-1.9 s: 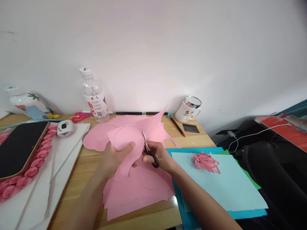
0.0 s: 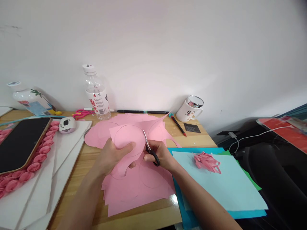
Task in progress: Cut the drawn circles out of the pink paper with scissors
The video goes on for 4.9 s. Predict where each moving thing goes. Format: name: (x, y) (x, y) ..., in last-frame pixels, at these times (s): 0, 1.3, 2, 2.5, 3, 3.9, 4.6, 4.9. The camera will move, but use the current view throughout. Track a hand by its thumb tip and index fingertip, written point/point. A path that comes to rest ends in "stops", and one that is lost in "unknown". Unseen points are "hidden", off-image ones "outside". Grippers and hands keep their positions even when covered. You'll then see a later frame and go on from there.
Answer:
black-handled scissors: (150, 149) (158, 145) (152, 151) stops
pink paper piece with drawn circle: (132, 138) (145, 131) (139, 128) (132, 133) stops
left hand: (137, 144)/(134, 147) (144, 153)/(145, 158) (144, 142)/(130, 159) (141, 141)/(136, 139) (144, 142)/(140, 146) (141, 142)/(137, 140) stops
right hand: (143, 161)/(146, 154) (147, 143)/(153, 146) (139, 153)/(147, 153) (139, 158)/(144, 149) stops

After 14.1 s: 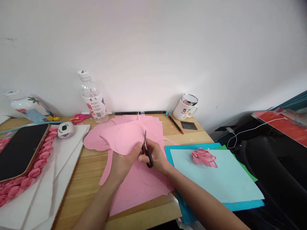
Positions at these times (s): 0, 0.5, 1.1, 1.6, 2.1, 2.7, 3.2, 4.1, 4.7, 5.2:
left hand: (140, 142)/(138, 140) (140, 142)/(135, 137) (139, 141)/(137, 140) (136, 140)/(135, 150) (138, 140)/(137, 148) (137, 140)/(136, 148) (141, 142)/(137, 141) (140, 142)/(138, 142) (138, 141)/(138, 149) (136, 138)/(135, 143)
right hand: (137, 162)/(144, 152) (138, 160)/(144, 153) (136, 158)/(142, 153) (136, 157)/(142, 154) (135, 159)/(142, 154) (134, 159)/(141, 157) (137, 160)/(143, 151) (136, 156)/(142, 153) (136, 155)/(141, 153) (134, 160)/(141, 157)

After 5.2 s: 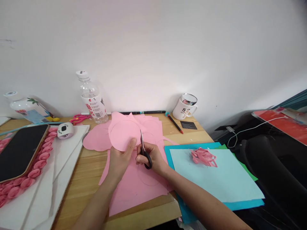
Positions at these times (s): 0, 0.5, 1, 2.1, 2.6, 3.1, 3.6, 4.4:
left hand: (135, 138)/(134, 144) (139, 142)/(135, 139) (139, 142)/(134, 137) (136, 140)/(135, 148) (139, 142)/(133, 138) (139, 142)/(133, 138) (138, 142)/(134, 140) (136, 141)/(134, 148)

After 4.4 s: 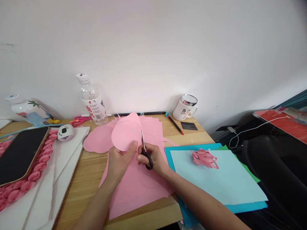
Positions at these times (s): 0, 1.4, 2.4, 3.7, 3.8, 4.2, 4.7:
left hand: (136, 143)/(134, 150) (140, 146)/(134, 137) (139, 147)/(133, 136) (137, 146)/(133, 142) (137, 146)/(134, 143) (134, 141)/(131, 140) (139, 144)/(133, 138)

